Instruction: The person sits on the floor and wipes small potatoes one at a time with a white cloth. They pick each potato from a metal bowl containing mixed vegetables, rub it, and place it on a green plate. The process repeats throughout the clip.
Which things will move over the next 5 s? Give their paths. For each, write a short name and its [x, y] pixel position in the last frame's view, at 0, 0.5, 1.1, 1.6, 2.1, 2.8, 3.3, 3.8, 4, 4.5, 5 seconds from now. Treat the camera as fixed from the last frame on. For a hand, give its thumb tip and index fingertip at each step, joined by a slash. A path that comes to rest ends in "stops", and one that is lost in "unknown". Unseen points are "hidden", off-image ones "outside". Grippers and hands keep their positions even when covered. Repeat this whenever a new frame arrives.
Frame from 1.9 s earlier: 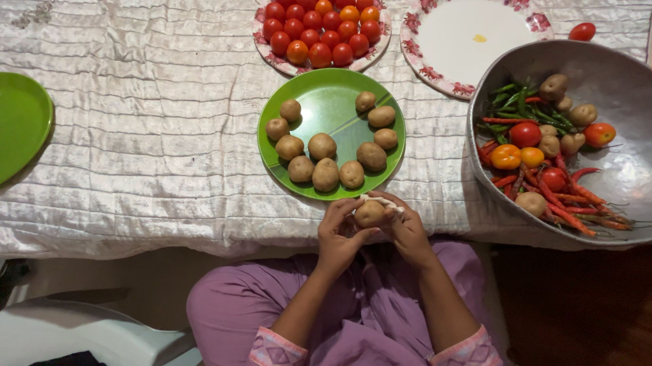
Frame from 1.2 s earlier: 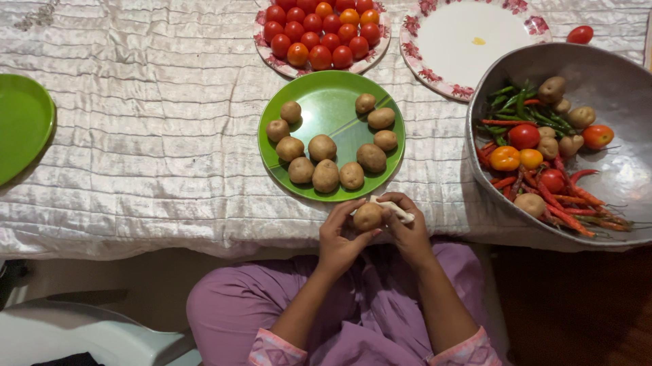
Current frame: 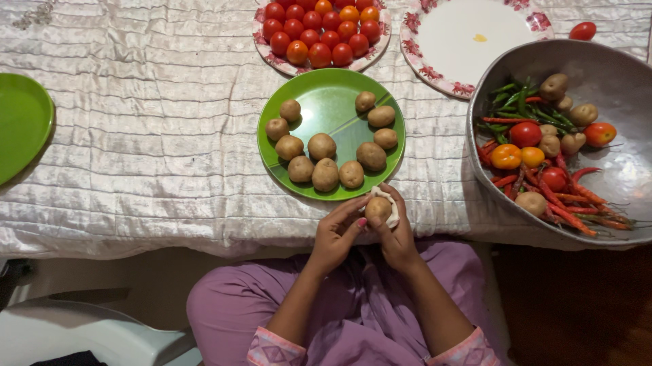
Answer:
left hand: [364, 222]/[367, 198] [370, 225]/[366, 198] [374, 231]/[366, 198] stops
right hand: [375, 219]/[384, 187] [393, 209]/[381, 189] [395, 202]/[387, 194] [374, 217]/[382, 193] [394, 204]/[380, 190] [374, 224]/[378, 192] [371, 222]/[374, 193] [386, 210]/[375, 192] stops

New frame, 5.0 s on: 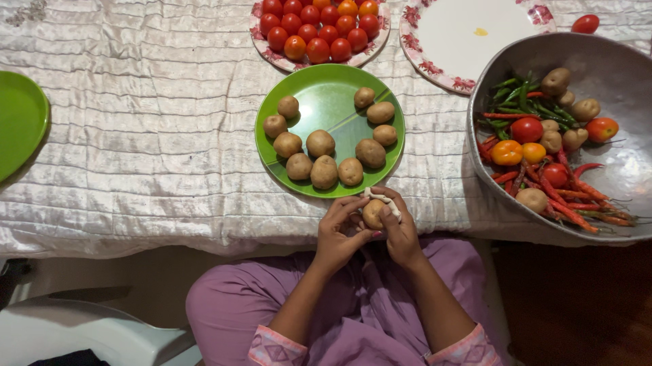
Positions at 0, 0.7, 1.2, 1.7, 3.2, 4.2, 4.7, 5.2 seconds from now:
right hand: [387, 207]/[375, 191] [394, 200]/[376, 191] [374, 220]/[372, 193] [398, 200]/[379, 189] [382, 219]/[377, 184] [383, 212]/[374, 196] [384, 222]/[373, 191] [384, 226]/[370, 192]

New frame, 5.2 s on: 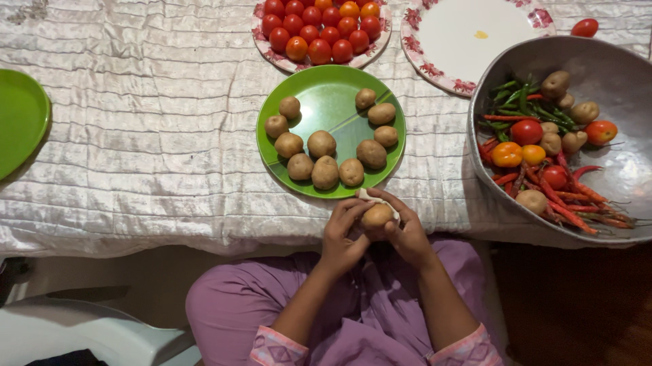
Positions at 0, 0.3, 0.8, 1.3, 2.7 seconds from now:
left hand: [376, 232]/[371, 203] [368, 229]/[368, 202] [365, 223]/[360, 201] [373, 228]/[363, 205] [372, 230]/[359, 200]
right hand: [386, 226]/[371, 192] [384, 222]/[374, 190] [376, 219]/[376, 191] [368, 225]/[372, 188] [360, 239]/[366, 199]

